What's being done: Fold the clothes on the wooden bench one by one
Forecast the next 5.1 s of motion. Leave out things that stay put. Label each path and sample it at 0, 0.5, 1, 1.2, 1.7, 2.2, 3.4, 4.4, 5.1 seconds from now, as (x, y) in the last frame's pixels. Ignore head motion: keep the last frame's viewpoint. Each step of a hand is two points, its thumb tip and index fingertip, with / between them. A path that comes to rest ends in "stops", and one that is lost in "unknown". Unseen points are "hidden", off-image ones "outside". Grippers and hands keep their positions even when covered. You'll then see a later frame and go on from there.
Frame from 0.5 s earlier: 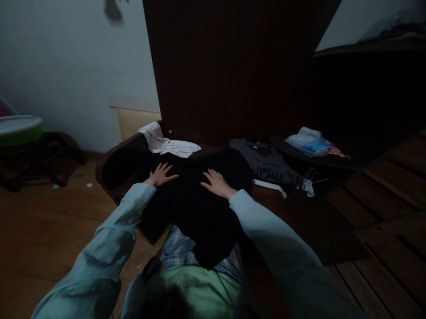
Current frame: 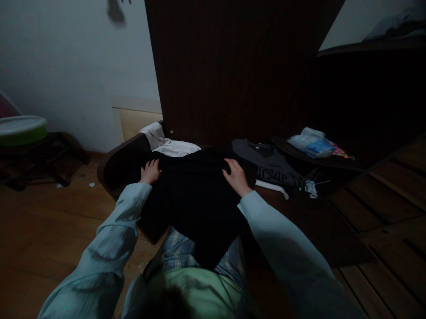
left hand: (160, 170)/(161, 160) (166, 174)/(174, 170) (143, 171)/(141, 159) (137, 170)/(136, 169) (148, 144)/(145, 141) (140, 173)/(136, 171) (148, 175)/(141, 173) (148, 160)/(142, 157) (161, 176)/(161, 174)
right hand: (224, 170)/(222, 160) (200, 181)/(199, 172) (207, 173)/(211, 167) (208, 172)/(211, 166) (209, 172)/(212, 166) (207, 189)/(209, 189) (206, 176)/(209, 167) (199, 192)/(201, 178) unknown

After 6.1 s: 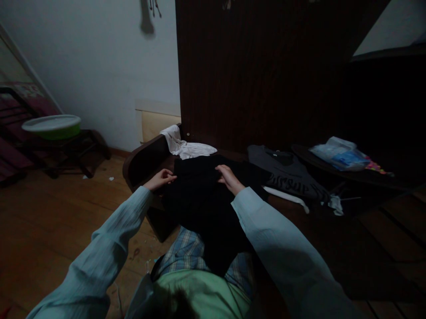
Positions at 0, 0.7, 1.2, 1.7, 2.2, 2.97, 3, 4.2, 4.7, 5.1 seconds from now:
black shirt: (210, 204) (207, 204) (207, 208) (201, 207) (198, 206) (203, 205) (204, 205) (203, 204) stops
left hand: (178, 179)/(172, 176) (168, 175)/(163, 174) (176, 169)/(174, 170) (181, 179)/(180, 175) (169, 177)/(164, 181) (156, 184)/(150, 173) (157, 187)/(152, 174) (153, 176)/(152, 166) stops
right hand: (214, 167)/(216, 170) (214, 183)/(213, 177) (215, 194)/(214, 192) (187, 167)/(189, 169) (197, 158)/(197, 157) (245, 191)/(252, 199) (246, 193)/(253, 199) (258, 184)/(257, 182) (261, 185)/(261, 183) (265, 188)/(266, 184)

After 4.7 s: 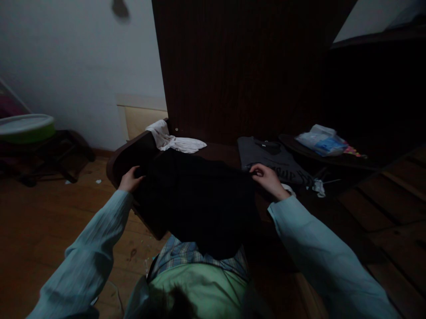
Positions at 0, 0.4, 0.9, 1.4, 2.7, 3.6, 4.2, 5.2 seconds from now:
black shirt: (197, 200) (196, 198) (202, 198) (198, 196) (204, 198) (203, 196) (208, 199) (200, 200)
left hand: (143, 176)/(141, 167) (143, 175)/(140, 167) (181, 182)/(182, 171) (171, 170)/(167, 167) (173, 167)/(172, 166) (180, 166)/(177, 160) (222, 178)/(222, 172) (212, 170)/(213, 167)
right hand: (251, 176)/(251, 174) (255, 178)/(256, 174) (261, 163)/(262, 164) (239, 195)/(235, 184) (261, 175)/(264, 176) (230, 170)/(227, 161) (273, 167)/(276, 165) (224, 186)/(222, 179)

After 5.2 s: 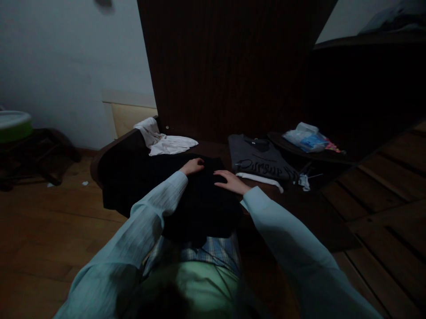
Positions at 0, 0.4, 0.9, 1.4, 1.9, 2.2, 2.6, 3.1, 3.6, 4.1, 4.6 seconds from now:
left hand: (203, 168)/(205, 165) (223, 164)/(220, 164) (215, 163)/(218, 160) (219, 159)/(217, 159) (212, 165)/(219, 162) (214, 164)/(218, 161) (213, 167)/(212, 157) (195, 181)/(200, 178) (195, 181)/(189, 169) (195, 180)/(194, 170) (145, 172)/(143, 171)
right hand: (215, 184)/(213, 177) (224, 180)/(223, 181) (237, 195)/(230, 192) (242, 196)/(234, 195) (226, 200)/(216, 197) (231, 201)/(222, 201) (225, 199)/(221, 187) (225, 199)/(221, 187) (230, 200)/(226, 188) (206, 176)/(202, 169) (197, 176)/(197, 167)

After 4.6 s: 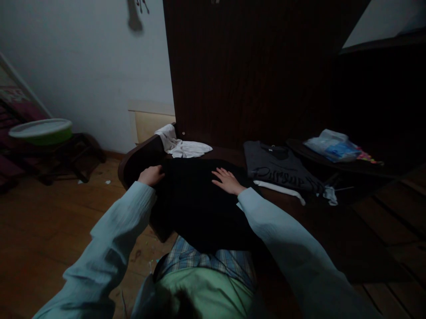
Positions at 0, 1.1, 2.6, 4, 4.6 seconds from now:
left hand: (163, 175)/(162, 174) (162, 173)/(160, 173) (154, 195)/(156, 191) (162, 162)/(160, 160) (169, 168)/(168, 168)
right hand: (212, 181)/(212, 173) (189, 183)/(192, 184) (199, 179)/(192, 174) (195, 180)/(192, 175) (190, 188)/(184, 186)

